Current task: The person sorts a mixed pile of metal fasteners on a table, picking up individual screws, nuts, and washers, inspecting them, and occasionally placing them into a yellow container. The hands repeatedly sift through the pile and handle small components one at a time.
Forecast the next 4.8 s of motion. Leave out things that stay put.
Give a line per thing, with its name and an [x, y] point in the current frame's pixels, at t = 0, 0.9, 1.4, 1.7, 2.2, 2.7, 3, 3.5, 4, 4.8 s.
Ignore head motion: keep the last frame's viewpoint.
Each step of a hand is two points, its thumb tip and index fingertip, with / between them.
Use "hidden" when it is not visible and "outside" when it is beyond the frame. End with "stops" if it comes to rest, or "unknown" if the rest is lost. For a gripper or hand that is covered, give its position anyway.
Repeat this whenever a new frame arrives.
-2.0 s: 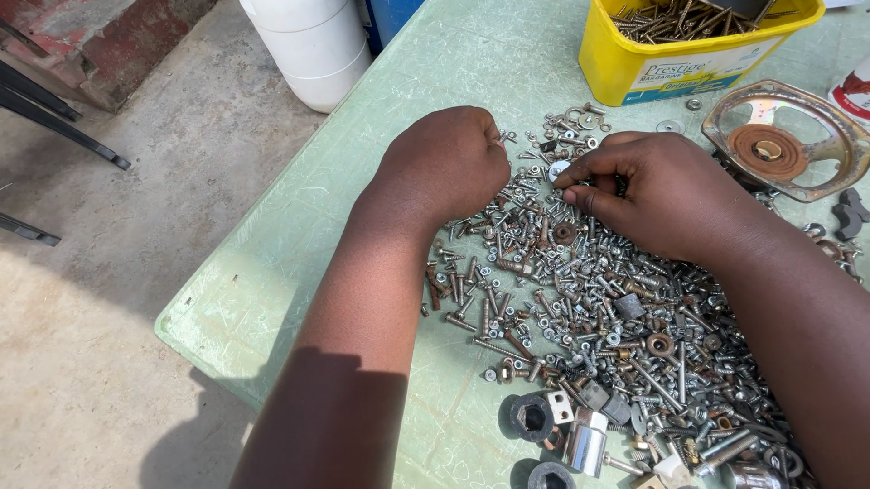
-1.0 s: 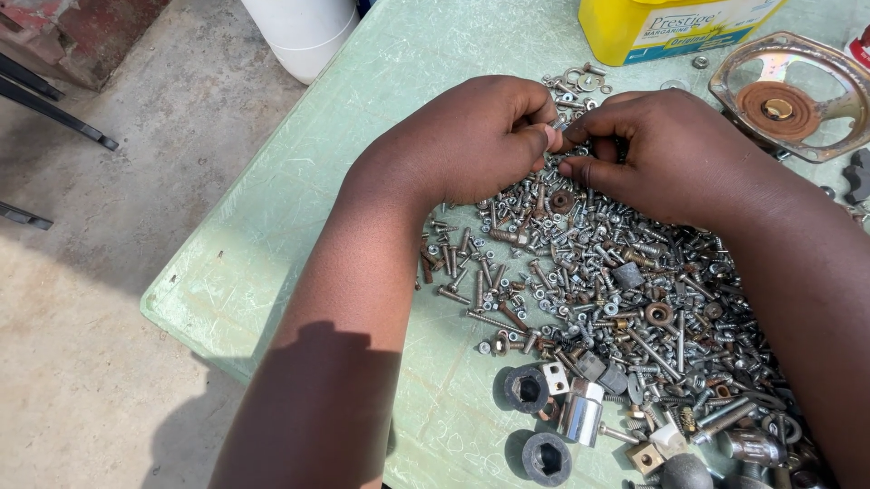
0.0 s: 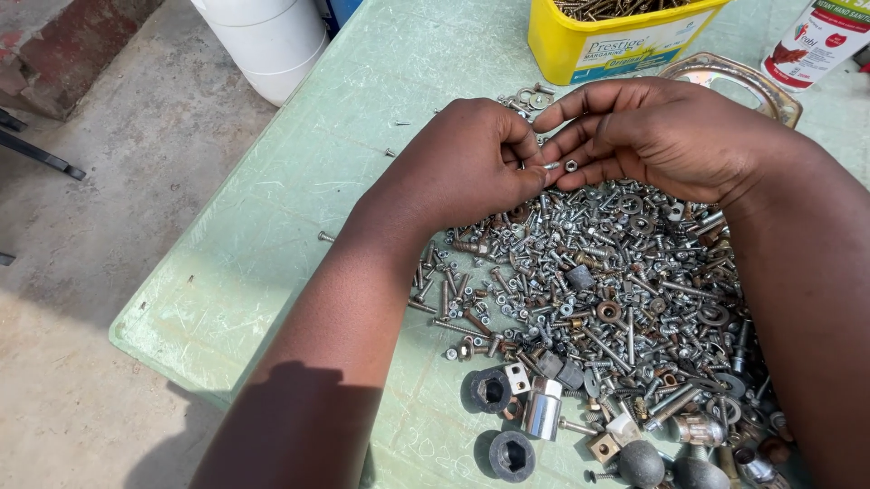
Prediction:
small silver screw: [549, 166] [547, 163] [545, 131] [580, 99] [601, 100] [600, 96] [597, 96] [630, 153] [620, 173] [627, 183]
small silver hex nut: [571, 166] [545, 125] [567, 115] [587, 91] [597, 91] [609, 90] hidden hidden hidden hidden
left hand: [539, 181]/[533, 185] [551, 170]/[548, 174] [560, 134]/[547, 144] [574, 112]/[561, 129] [600, 107]/[591, 115] [601, 104]/[588, 114] [600, 101]/[597, 104] [620, 155]/[609, 154] [618, 178]/[607, 172] [625, 191]/[616, 187]
right hand: [585, 139]/[538, 130] [568, 143]/[544, 110] [568, 116]/[566, 90] [585, 107]/[584, 74] [615, 83]/[602, 59] [614, 107]/[601, 87] [609, 99]/[609, 102] [766, 124]/[739, 104] [640, 336]/[654, 266] [643, 320]/[640, 271]

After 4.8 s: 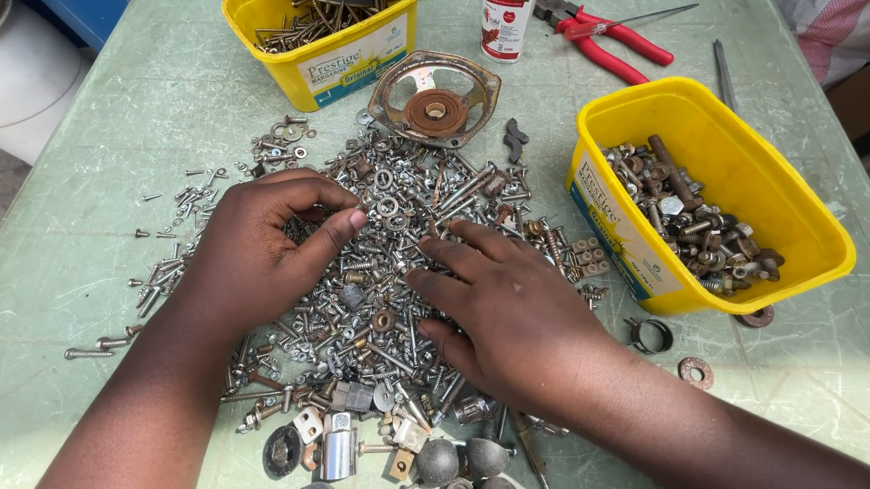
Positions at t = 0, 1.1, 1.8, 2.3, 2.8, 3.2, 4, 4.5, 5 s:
small silver screw: [363, 208] [336, 201] hidden hidden hidden hidden hidden hidden hidden
left hand: [360, 217]/[360, 213] [329, 208]/[341, 210] [289, 194]/[305, 217] [287, 195]/[295, 213] [284, 191]/[300, 208] [278, 180]/[297, 199] [286, 217]/[301, 240] [247, 178]/[261, 204] [252, 181]/[281, 200]
right hand: [425, 325]/[413, 280] [485, 288]/[465, 268] [516, 313]/[503, 299] [559, 333]/[544, 327] [536, 337]/[509, 294] [477, 307]/[466, 281] [405, 293]/[372, 256] [439, 291]/[412, 273] [477, 263]/[472, 246]

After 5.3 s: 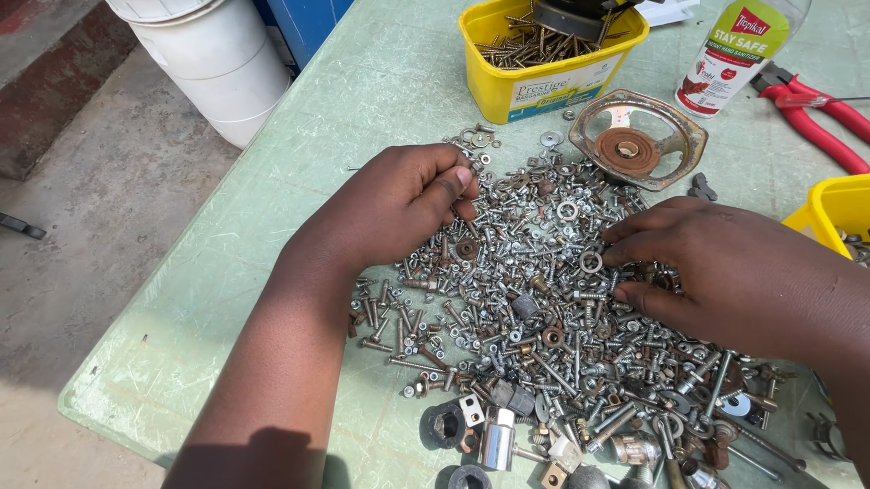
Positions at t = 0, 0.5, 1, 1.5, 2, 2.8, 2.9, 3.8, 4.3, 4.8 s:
left hand: [464, 177]/[470, 206] [453, 205]/[458, 232] [471, 198]/[471, 228] [449, 182]/[455, 207] [450, 172]/[459, 197] [461, 188]/[456, 216] [466, 187]/[459, 208] [461, 208]/[473, 232] [437, 153]/[447, 175] [425, 153]/[433, 171]
right hand: [620, 296]/[605, 265] [617, 284]/[605, 257] [519, 306]/[499, 268] [566, 277]/[542, 260] [546, 267]/[536, 249] [551, 259]/[534, 218] [567, 249]/[545, 179] [581, 243]/[530, 220] [578, 245]/[534, 230] [570, 238]/[545, 217]

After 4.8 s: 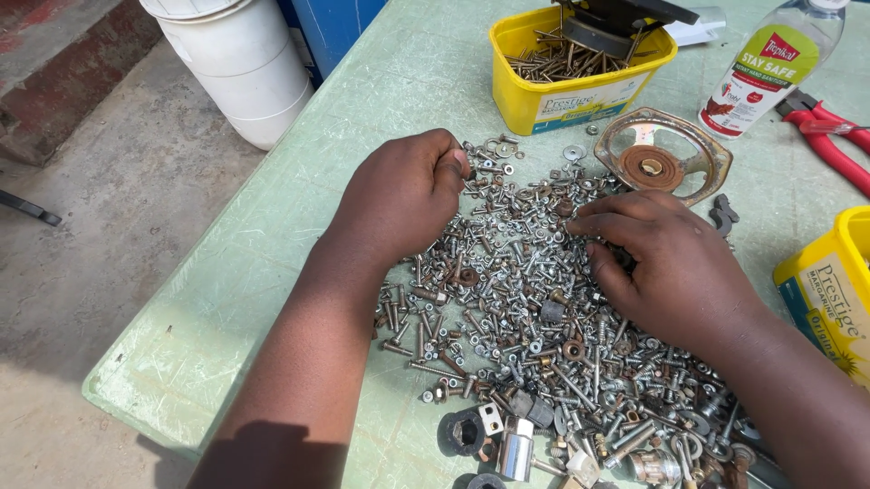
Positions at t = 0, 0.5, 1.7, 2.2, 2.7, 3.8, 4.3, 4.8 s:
small silver hex nut: hidden hidden hidden [565, 188] hidden [622, 233] stops
left hand: [456, 157]/[461, 175] [443, 159]/[449, 187] [457, 170]/[463, 191] [526, 214]/[521, 221] [591, 262]/[579, 260] [607, 237]/[599, 261] [608, 245]/[604, 266] [606, 242]/[592, 264]
right hand: [593, 247]/[569, 225] [508, 188]/[496, 186] [513, 183]/[510, 181] [570, 189]/[558, 167] [607, 250]/[602, 254] [634, 242]/[633, 222] [635, 254]/[633, 208] [624, 251]/[623, 217]

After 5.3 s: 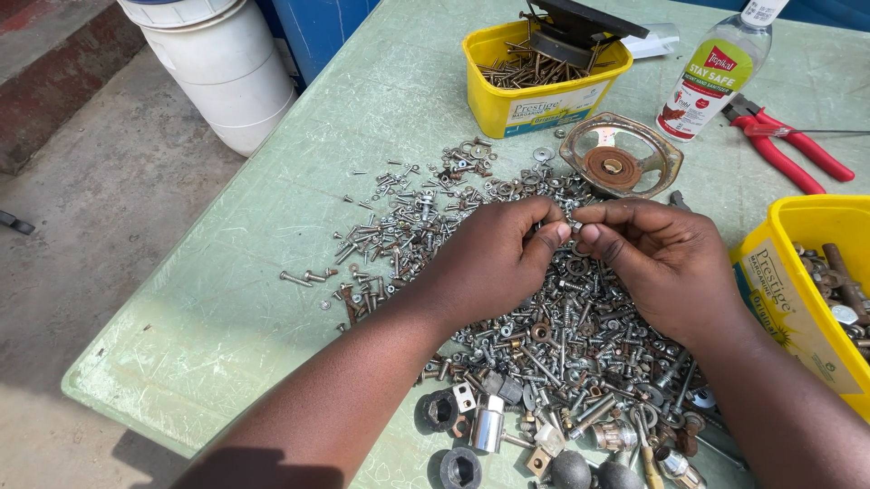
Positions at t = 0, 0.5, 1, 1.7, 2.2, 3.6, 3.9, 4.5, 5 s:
small silver screw: [570, 227] [569, 228] [574, 229] [569, 226] [571, 222] hidden hidden hidden [586, 221]
small silver hex nut: [576, 225] [575, 227] [580, 229] [574, 226] [578, 222] hidden hidden hidden [610, 218]
left hand: [563, 229]/[553, 249] [561, 231]/[552, 250] [563, 232]/[555, 250] [559, 231]/[552, 246] [565, 228]/[555, 251] [583, 253]/[561, 276] [575, 261]/[545, 279] [584, 245]/[569, 259] [570, 230]/[549, 254]
right hand: [585, 237]/[578, 212] [580, 238]/[575, 221] [586, 241]/[581, 217] [582, 234]/[577, 220] [586, 232]/[578, 217] [602, 246]/[607, 263] [599, 250]/[592, 243] [609, 226]/[618, 253] [614, 233]/[608, 214]

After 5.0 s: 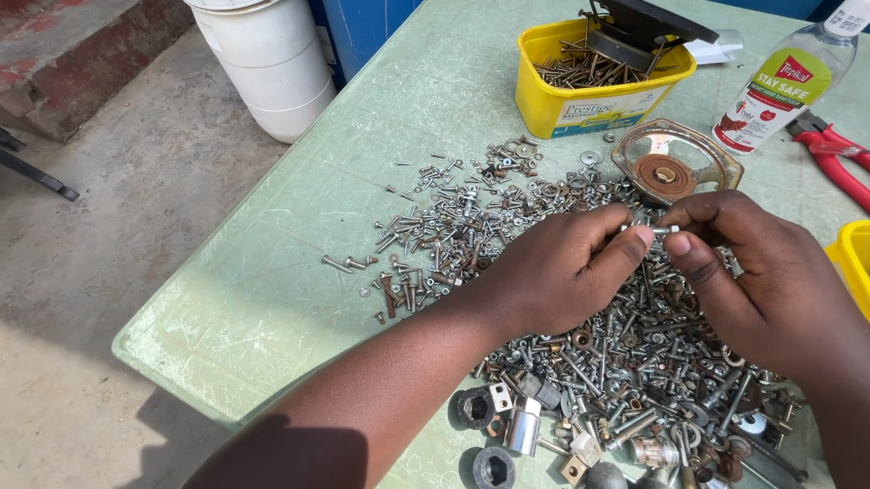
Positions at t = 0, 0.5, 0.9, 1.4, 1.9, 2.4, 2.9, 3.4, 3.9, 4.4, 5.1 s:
small silver screw: [652, 230] [652, 242] [648, 248] [643, 255] [675, 231] [665, 239] [658, 225] hidden hidden hidden hidden
left hand: [640, 237]/[612, 260] [634, 260]/[604, 278] [650, 264]/[617, 272] [653, 270]/[628, 273] [647, 236]/[645, 270] [647, 230]/[622, 259] [634, 246]/[637, 223] [666, 274]/[627, 292] [671, 284]/[637, 316] [629, 212]/[645, 252] [669, 259]/[683, 298]
right hand: [678, 243]/[671, 224] [672, 246]/[665, 234] [683, 243]/[668, 255] [682, 235]/[681, 271] [712, 216]/[702, 243] [690, 239]/[694, 289] [684, 233]/[693, 261] [677, 253]/[709, 301] [697, 273]/[689, 288] [706, 258]/[712, 244] [677, 256]/[654, 245]

